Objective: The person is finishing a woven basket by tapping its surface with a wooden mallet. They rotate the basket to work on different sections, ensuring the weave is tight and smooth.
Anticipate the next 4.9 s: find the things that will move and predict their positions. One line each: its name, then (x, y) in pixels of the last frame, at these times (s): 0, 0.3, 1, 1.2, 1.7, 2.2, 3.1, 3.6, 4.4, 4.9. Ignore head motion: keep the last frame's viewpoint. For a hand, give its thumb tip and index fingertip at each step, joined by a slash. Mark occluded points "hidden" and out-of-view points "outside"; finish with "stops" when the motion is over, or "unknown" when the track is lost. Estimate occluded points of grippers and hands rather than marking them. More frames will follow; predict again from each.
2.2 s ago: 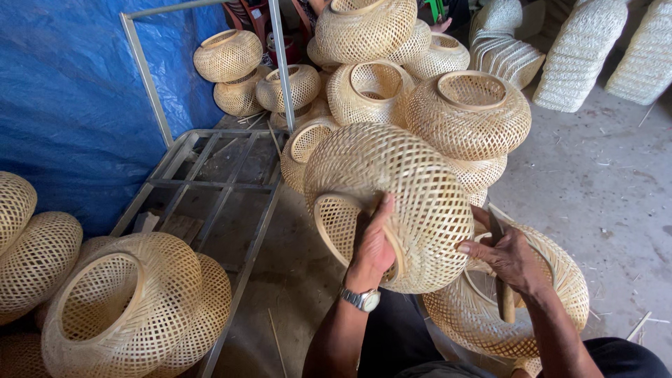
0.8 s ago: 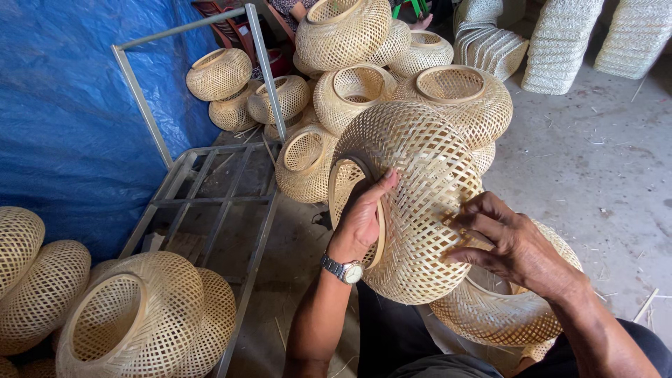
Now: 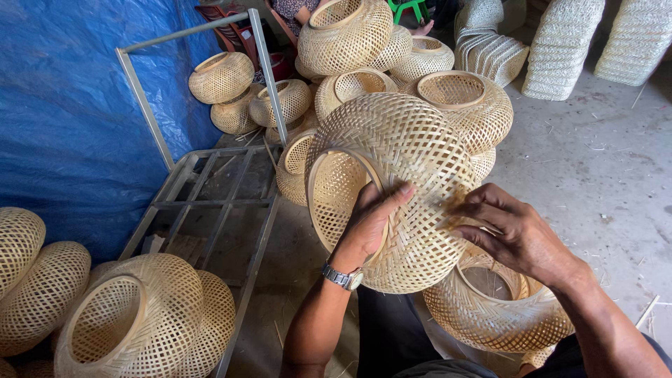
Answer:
round woven bamboo basket: (391, 191) (395, 191) (393, 186) (384, 183) (368, 181) (381, 190) (346, 181) (372, 196) (394, 197) (402, 203)
knife with wooden handle: (493, 240) (491, 235) (508, 263) (513, 270) (495, 263) (503, 262) (521, 260) (536, 248) (522, 243) (513, 239)
left hand: (407, 190)/(410, 185) (404, 192)/(409, 188) (395, 189)/(399, 185) (380, 183)/(388, 183) (382, 198)/(390, 211) (391, 227)/(379, 199) (401, 232)/(382, 202) (388, 231)/(378, 202) (407, 232)/(397, 204) (380, 222)/(385, 201)
right hand: (458, 239)/(448, 216) (447, 242)/(438, 222) (454, 232)/(447, 206) (485, 212)/(481, 196) (436, 236)/(464, 175) (441, 242)/(458, 200) (438, 238)/(440, 187) (478, 204)/(478, 177) (462, 236)/(461, 220) (478, 233)/(475, 221)

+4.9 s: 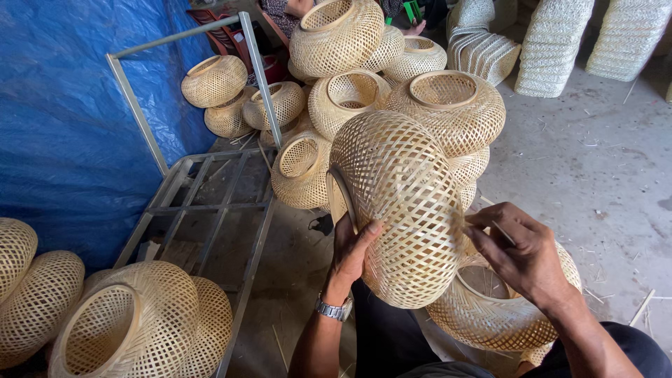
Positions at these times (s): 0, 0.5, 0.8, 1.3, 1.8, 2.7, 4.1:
round woven bamboo basket: (397, 207) (394, 218) (393, 218) (393, 216) (390, 217) (400, 220) (381, 205)
knife with wooden handle: (509, 242) (492, 255) (493, 256) (491, 256) (481, 250) (503, 216) (483, 269)
left hand: (375, 227)/(379, 205) (379, 234)/(381, 212) (378, 240)/(381, 215) (379, 240)/(382, 215) (379, 239)/(380, 213) (386, 238)/(385, 218) (382, 231)/(369, 208)
right hand: (474, 236)/(471, 224) (443, 254)/(440, 235) (441, 260)/(437, 235) (438, 260)/(439, 235) (445, 251)/(441, 235) (457, 244)/(429, 228) (444, 248)/(453, 215)

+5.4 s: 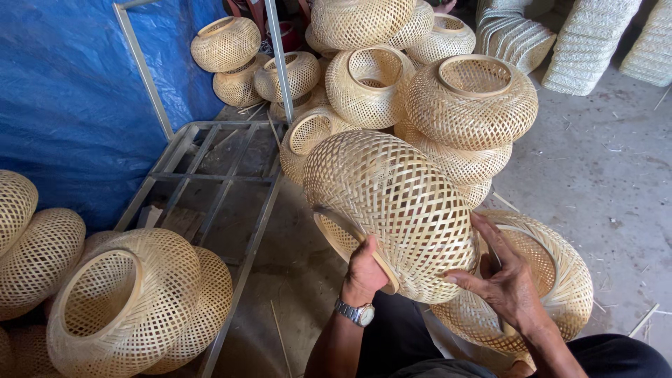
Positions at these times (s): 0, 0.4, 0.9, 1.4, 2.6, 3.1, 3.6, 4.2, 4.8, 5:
round woven bamboo basket: (391, 215) (399, 213) (414, 194) (419, 207) (429, 207) (430, 197) (408, 177) (431, 184) stops
knife with wooden handle: (501, 294) (511, 300) (533, 282) (521, 268) (560, 242) (575, 282) (519, 331) (539, 258) (530, 265) (527, 270)
left hand: (362, 236)/(395, 211) (371, 206)/(379, 191) (385, 198)/(387, 187) (392, 196)/(397, 186) (420, 185)/(424, 181) (407, 181)/(415, 174) (402, 194)/(400, 172) (403, 209)/(403, 184) (404, 217)/(405, 192) (405, 217)/(407, 192)
right hand: (450, 278)/(475, 217) (464, 286)/(489, 232) (480, 270)/(486, 239) (473, 278)/(460, 249) (486, 262)/(472, 229) (535, 245)/(533, 223) (518, 289)/(501, 284) (498, 244)/(501, 231) (494, 250)/(499, 232) (492, 252)/(499, 233)

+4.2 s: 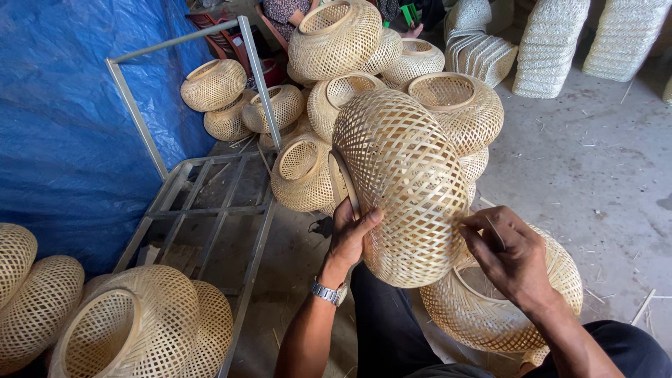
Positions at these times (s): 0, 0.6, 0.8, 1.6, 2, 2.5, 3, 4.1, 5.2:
round woven bamboo basket: (400, 187) (399, 187) (399, 187) (384, 189) (380, 209) (381, 217) (380, 204) (390, 201) (397, 195)
knife with wooden handle: (502, 244) (493, 250) (492, 255) (491, 245) (472, 264) (478, 269) (477, 264) (502, 242) (497, 241)
left hand: (377, 213)/(377, 190) (378, 219)/(379, 198) (378, 219)/(381, 197) (382, 238)/(376, 210) (363, 242)/(365, 221) (329, 216)/(340, 207) (348, 210)/(348, 200) (380, 203)/(375, 185) (403, 207)/(393, 187)
right hand: (466, 235)/(466, 222) (462, 241)/(463, 224) (460, 243)/(463, 224) (450, 226)/(463, 192) (419, 255)/(441, 195) (425, 264)/(444, 205) (426, 263)/(435, 234) (467, 238)/(457, 219) (457, 247)/(445, 223)

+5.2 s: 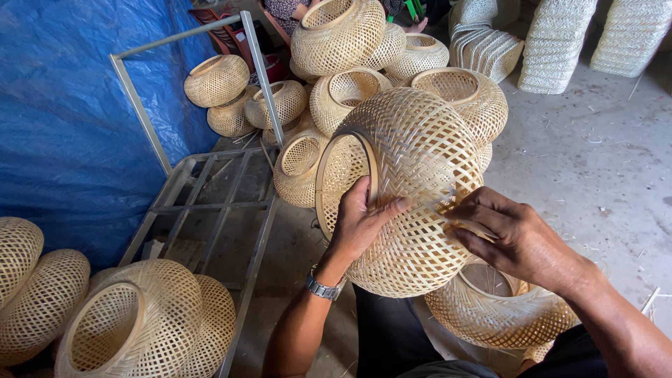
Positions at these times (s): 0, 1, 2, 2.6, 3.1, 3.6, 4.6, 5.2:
round woven bamboo basket: (399, 191) (393, 191) (398, 182) (393, 180) (391, 177) (397, 180) (407, 197) (405, 198)
knife with wooden handle: (499, 237) (486, 243) hidden (491, 235) (485, 243) (491, 233) (501, 231) (497, 234)
left hand: (405, 203)/(396, 183) (404, 205)/(394, 183) (389, 200)/(377, 186) (391, 207)/(377, 192) (392, 210)/(379, 193) (388, 215)/(375, 201) (388, 214)/(378, 203) (393, 218)/(384, 202)
right hand: (458, 244)/(447, 219) (452, 246)/(443, 225) (447, 244)/(451, 223) (454, 226)/(457, 207) (447, 237)/(455, 216) (445, 231)/(450, 209) (457, 252)/(435, 221) (459, 245)/(441, 216)

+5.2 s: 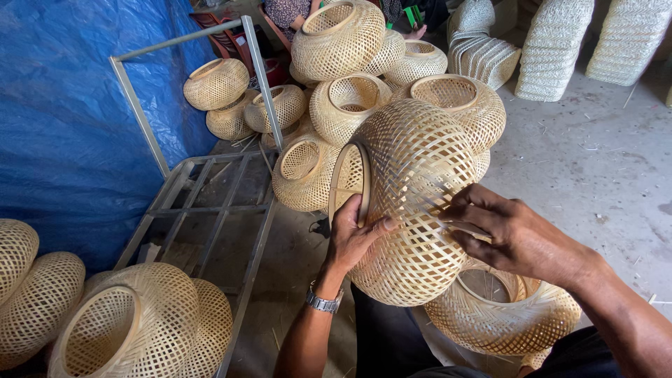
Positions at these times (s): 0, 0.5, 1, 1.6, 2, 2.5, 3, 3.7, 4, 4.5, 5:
round woven bamboo basket: (404, 201) (392, 187) (383, 209) (386, 215) (391, 209) (385, 201) (377, 187) (357, 191) (357, 201) (380, 214) (387, 220)
knife with wooden handle: (496, 237) (516, 236) (475, 263) (485, 263) (483, 257) (493, 251) (505, 246) (489, 243) (480, 244) hidden hidden
left hand: (392, 221)/(383, 205) (387, 222)/(373, 211) (370, 243)/(369, 236) (364, 203)/(363, 191) (378, 194)/(377, 183) (382, 198)/(377, 184) (404, 216)/(390, 187) (419, 251)/(400, 238) (416, 268)/(403, 257) (415, 280)/(412, 271) (374, 232)/(373, 205)
right hand: (458, 248)/(440, 219) (476, 217)/(483, 190) (422, 267)/(452, 208) (443, 270)/(460, 215) (446, 272)/(430, 239) (451, 254)/(451, 224) (463, 223)/(473, 199) (445, 224)/(463, 189) (426, 236)/(452, 181) (426, 239)/(466, 183) (434, 254)/(481, 206)

